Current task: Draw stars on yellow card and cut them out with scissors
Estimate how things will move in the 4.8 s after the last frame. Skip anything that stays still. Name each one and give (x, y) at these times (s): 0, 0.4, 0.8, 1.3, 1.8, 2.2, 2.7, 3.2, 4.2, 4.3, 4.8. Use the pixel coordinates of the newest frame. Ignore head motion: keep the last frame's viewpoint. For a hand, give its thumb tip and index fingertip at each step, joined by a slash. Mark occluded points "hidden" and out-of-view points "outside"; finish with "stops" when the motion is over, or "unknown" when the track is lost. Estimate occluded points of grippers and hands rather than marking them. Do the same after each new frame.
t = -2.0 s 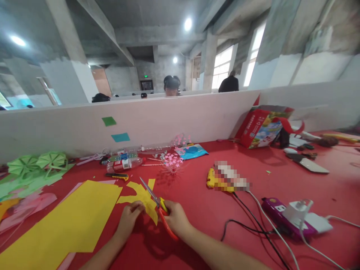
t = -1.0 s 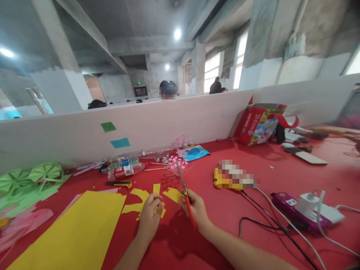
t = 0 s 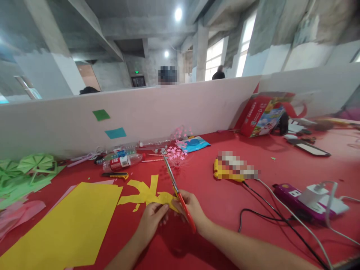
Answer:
red-handled scissors: (179, 195) (180, 193) (175, 202) (172, 206) (169, 213) (171, 213) (171, 214) (171, 213) (172, 210) (172, 207) (173, 204)
small yellow card piece with drawn stars: (166, 200) (162, 202) (158, 214) (128, 194) (129, 198) (128, 198) (126, 198) (125, 198) (130, 190) (132, 189) (139, 186)
left hand: (169, 203)/(167, 215) (168, 208)/(167, 221) (165, 212)/(164, 218) (134, 189)/(139, 200) (137, 192)/(141, 203) (137, 192)/(141, 205) (137, 192)/(140, 205) (136, 192)/(139, 208) (130, 189)/(129, 188) (131, 187)/(129, 185) (138, 189)/(136, 183)
right hand: (170, 198)/(176, 204) (170, 201)/(175, 204) (168, 211)/(175, 213) (162, 219)/(181, 218) (159, 227)/(178, 231) (161, 223)/(176, 231) (160, 224)/(177, 231) (161, 224)/(177, 231) (161, 218)/(177, 225) (161, 216)/(177, 222) (161, 212)/(176, 218)

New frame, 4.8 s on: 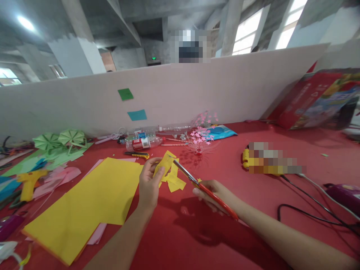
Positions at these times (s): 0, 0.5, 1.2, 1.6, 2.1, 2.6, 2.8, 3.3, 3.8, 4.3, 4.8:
red-handled scissors: (199, 185) (199, 190) (198, 193) (196, 196) (196, 195) (197, 194) (198, 191) (200, 183) (198, 190) stops
small yellow card piece with drawn stars: (165, 164) (165, 173) (166, 176) (167, 177) (167, 176) (165, 177) (163, 173) (170, 163) (155, 165) (153, 166) (152, 166)
left hand: (164, 165)/(161, 160) (162, 166)/(162, 168) (163, 168)/(163, 171) (163, 169)/(163, 172) (163, 168)/(163, 172) (162, 167)/(162, 171) (162, 164)/(161, 168) (172, 170)/(173, 173) (157, 168)/(153, 169) (164, 166)/(165, 168) (161, 165)/(164, 172)
right hand: (188, 191)/(202, 200) (189, 197)/(202, 205) (188, 199)/(199, 210) (187, 199)/(199, 215) (186, 201)/(199, 213) (187, 199)/(201, 212) (188, 196)/(201, 208) (190, 189)/(201, 202) (187, 194)/(201, 206) (187, 196)/(200, 206) (186, 197)/(201, 208)

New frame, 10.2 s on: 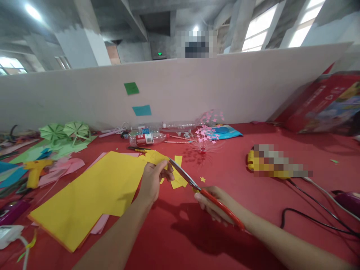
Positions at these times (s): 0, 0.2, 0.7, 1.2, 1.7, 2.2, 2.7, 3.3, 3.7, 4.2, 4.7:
small yellow card piece with drawn stars: (155, 157) (155, 158) (155, 156) (155, 153) (155, 153) (156, 153) (157, 153) (157, 153) (155, 163) (157, 165) (157, 165)
left hand: (168, 161)/(171, 170) (168, 162)/(172, 170) (166, 161)/(169, 169) (164, 160)/(164, 165) (164, 160)/(164, 165) (165, 161)/(166, 166) (166, 161)/(166, 166) (166, 161)/(166, 166) (166, 162)/(170, 172) (169, 164)/(171, 171) (169, 165)/(173, 175)

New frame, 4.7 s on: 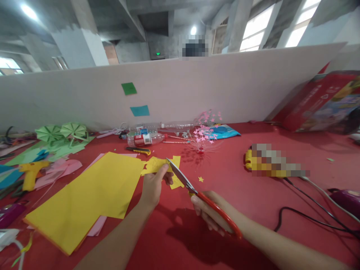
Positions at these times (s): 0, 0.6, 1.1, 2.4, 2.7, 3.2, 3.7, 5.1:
red-handled scissors: (197, 194) (197, 193) (198, 194) (219, 173) (215, 173) (197, 192) stops
small yellow card piece with drawn stars: (155, 166) (153, 164) (152, 158) (198, 177) (180, 160) (168, 152) (165, 153) (164, 152)
left hand: (167, 165)/(170, 175) (165, 165)/(170, 175) (162, 163)/(166, 171) (196, 190)/(194, 194) (178, 170)/(178, 177) (165, 163)/(167, 168) stops
right hand: (188, 196)/(198, 213) (186, 198)/(200, 212) (185, 198)/(200, 211) (202, 179)/(205, 188) (202, 177)/(207, 192) (186, 205)/(206, 208) (187, 201)/(206, 210) (187, 197)/(202, 211)

